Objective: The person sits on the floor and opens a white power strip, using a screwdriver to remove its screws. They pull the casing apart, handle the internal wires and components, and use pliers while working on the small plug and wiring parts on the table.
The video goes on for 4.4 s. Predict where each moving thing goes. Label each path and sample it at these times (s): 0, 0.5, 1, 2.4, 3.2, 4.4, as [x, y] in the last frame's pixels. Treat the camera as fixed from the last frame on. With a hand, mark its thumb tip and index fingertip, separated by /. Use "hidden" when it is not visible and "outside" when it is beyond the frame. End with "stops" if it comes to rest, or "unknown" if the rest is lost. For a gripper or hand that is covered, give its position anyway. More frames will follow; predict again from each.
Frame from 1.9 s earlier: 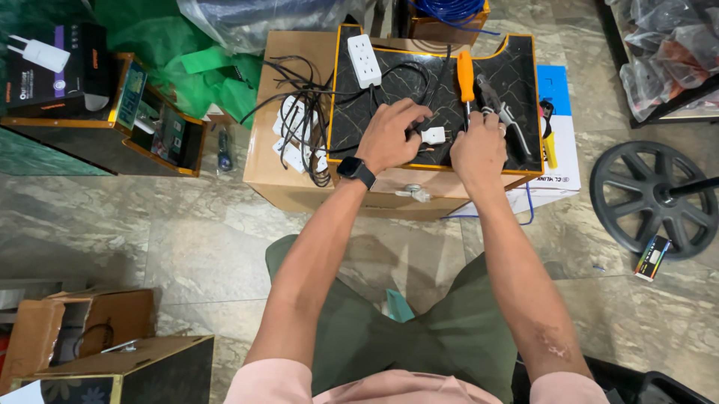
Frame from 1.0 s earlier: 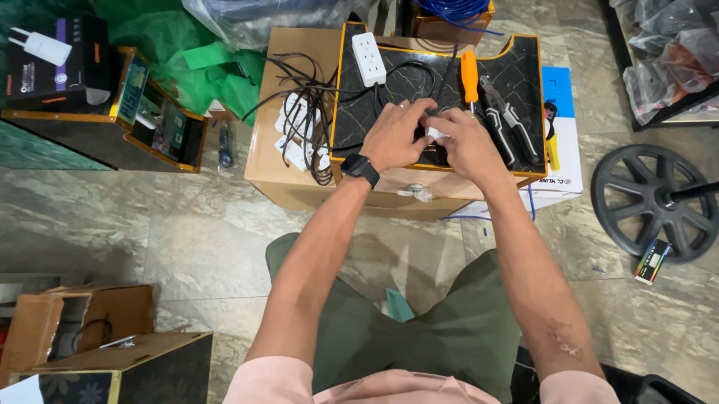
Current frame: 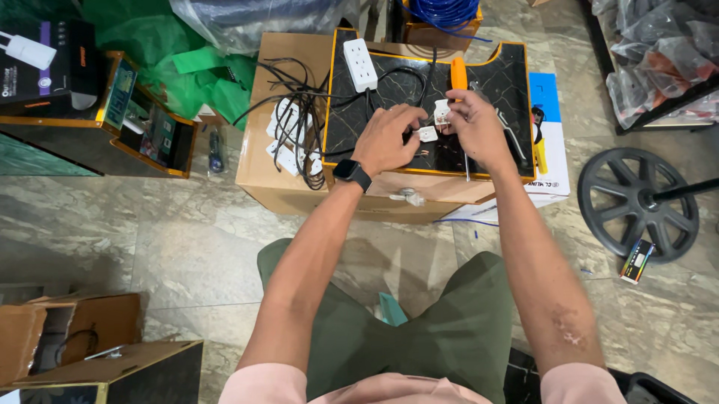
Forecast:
orange-handled screwdriver: [460, 88] [460, 88] [460, 88] [460, 88] [472, 101] [548, 82]
white plug casing half: [443, 112] [444, 108] [439, 111] [420, 118] hidden hidden
brass plug prong: hidden [437, 132] hidden [429, 127] [427, 121] [437, 141]
left hand: [415, 137]/[423, 119] [403, 132]/[415, 117] [421, 133]/[423, 111] [416, 124]/[417, 108] [421, 127]/[422, 121] [430, 143]/[431, 136]
right hand: [448, 114]/[445, 98] [453, 112]/[448, 94] [450, 117]/[446, 109] [436, 132]/[434, 126] [455, 123]/[458, 111] [526, 92]/[520, 86]

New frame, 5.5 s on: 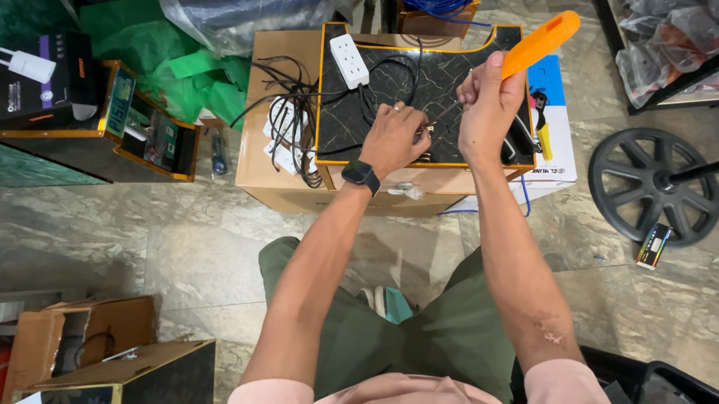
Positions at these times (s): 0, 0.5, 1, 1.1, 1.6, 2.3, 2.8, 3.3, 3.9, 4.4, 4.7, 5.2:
orange-handled screwdriver: [506, 67] [467, 55] [471, 54] [475, 53] [472, 45] [483, 35] [495, 36] [513, 37] [513, 43] [529, 47] [509, 40] [492, 39]
left hand: [424, 132]/[421, 127] [422, 126]/[421, 115] [417, 124]/[422, 116] [417, 123]/[422, 117] [416, 123]/[422, 116] [415, 116]/[420, 112] [415, 115]/[419, 110] [414, 114]/[418, 109] [415, 115]/[417, 109] stops
right hand: [500, 58]/[490, 69] [455, 62]/[513, 11] [475, 27]/outside [486, 16]/outside [446, 76]/[452, 58] [447, 68]/[454, 52] [461, 70]/[474, 45] [472, 69]/[488, 46] [464, 70]/[485, 53] [480, 69]/[500, 48] [465, 70]/[481, 46] [453, 71]/[467, 47]

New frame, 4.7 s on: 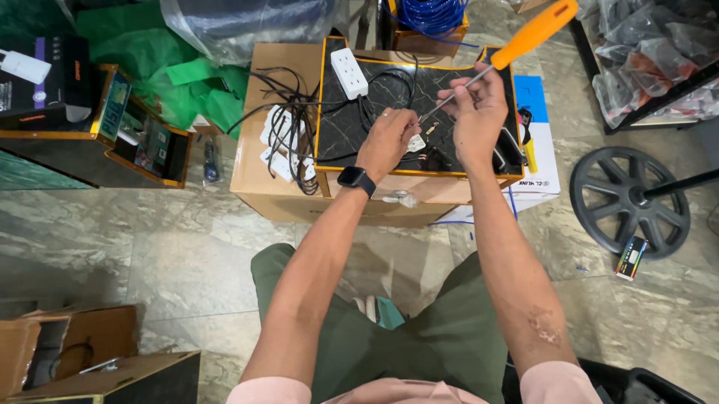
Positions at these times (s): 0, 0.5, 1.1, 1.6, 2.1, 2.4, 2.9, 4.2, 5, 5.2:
orange-handled screwdriver: [500, 61] [485, 59] [476, 64] [474, 60] [473, 51] [487, 50] [501, 72] [499, 68] [455, 101] [457, 101]
left hand: [418, 128]/[414, 122] [416, 129]/[411, 118] [415, 129]/[411, 121] [406, 128]/[404, 123] [411, 127]/[404, 123] [412, 124]/[408, 120] [403, 117]/[401, 102] [411, 125]/[407, 110] [412, 123]/[413, 117] [414, 120]/[413, 114]
right hand: [459, 87]/[475, 65] [449, 87]/[462, 65] [438, 87]/[452, 82] [444, 88]/[438, 84] [441, 87]/[446, 70] [447, 82]/[455, 69] [452, 87]/[465, 83] [450, 92]/[466, 76] [460, 130]/[461, 115] [454, 125]/[454, 117]

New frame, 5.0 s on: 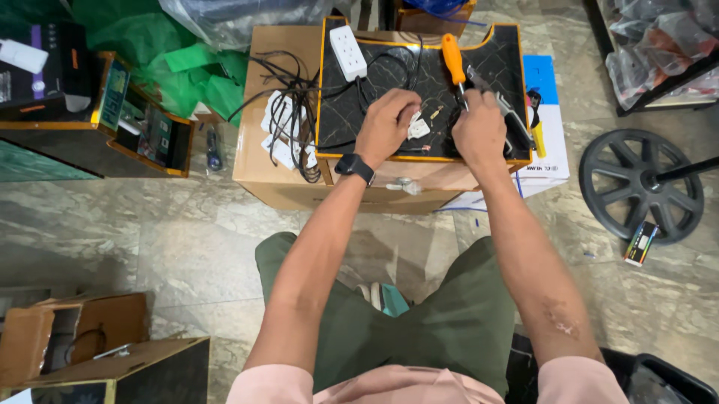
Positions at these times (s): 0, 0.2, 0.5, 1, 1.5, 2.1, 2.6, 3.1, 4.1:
left hand: [414, 106]/[416, 100] [416, 103]/[415, 96] [419, 105]/[415, 98] [416, 117]/[420, 112] [421, 131]/[424, 125] [423, 122]/[420, 118] [430, 120]/[427, 119] [430, 120]/[426, 118] [427, 115]/[427, 106]
right hand: [464, 113]/[465, 96] [458, 107]/[458, 99] [452, 108]/[450, 101] [443, 109]/[444, 107] [442, 115]/[443, 111] [434, 117]/[433, 116] [439, 112]/[440, 113] [439, 116]/[438, 118] [450, 110]/[449, 104]

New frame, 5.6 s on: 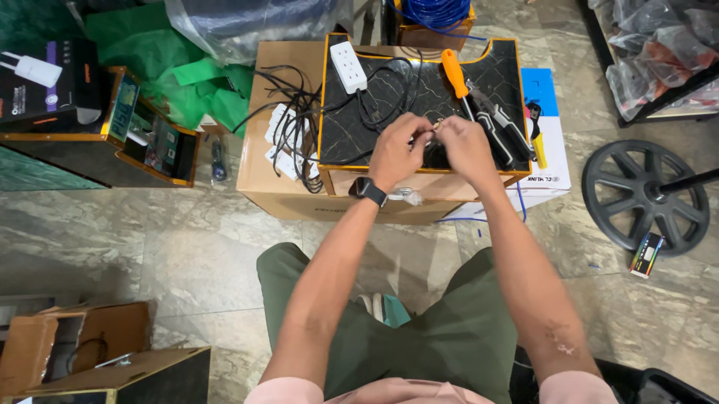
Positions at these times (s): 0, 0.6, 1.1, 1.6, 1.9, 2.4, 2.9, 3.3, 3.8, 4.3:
right hand: [441, 129]/[439, 137] [435, 134]/[438, 128] [446, 118]/[441, 131] [435, 131]/[434, 120] [436, 134]/[436, 122] [445, 129]/[444, 141] [440, 133]/[440, 124] [446, 133]/[446, 141] [436, 138]/[442, 123] [439, 132]/[439, 141]

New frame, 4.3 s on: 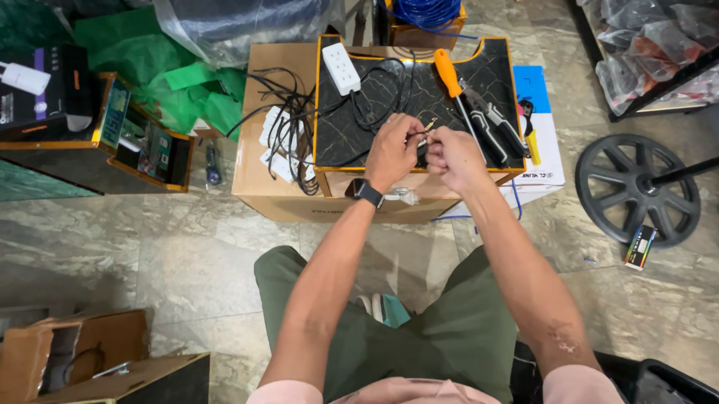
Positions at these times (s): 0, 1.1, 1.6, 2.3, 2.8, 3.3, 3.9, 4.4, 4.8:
left hand: [418, 135]/[417, 130] [410, 119]/[405, 116] [418, 128]/[414, 126] [417, 125]/[414, 126] [417, 132]/[416, 133] [418, 134]/[416, 136] stops
right hand: [433, 131]/[433, 140] [429, 125]/[424, 125] [427, 125]/[423, 125] [427, 128]/[426, 133] [435, 139]/[432, 123] [429, 136]/[425, 132] [430, 135]/[430, 132] [442, 130]/[438, 124] [429, 139]/[431, 136]

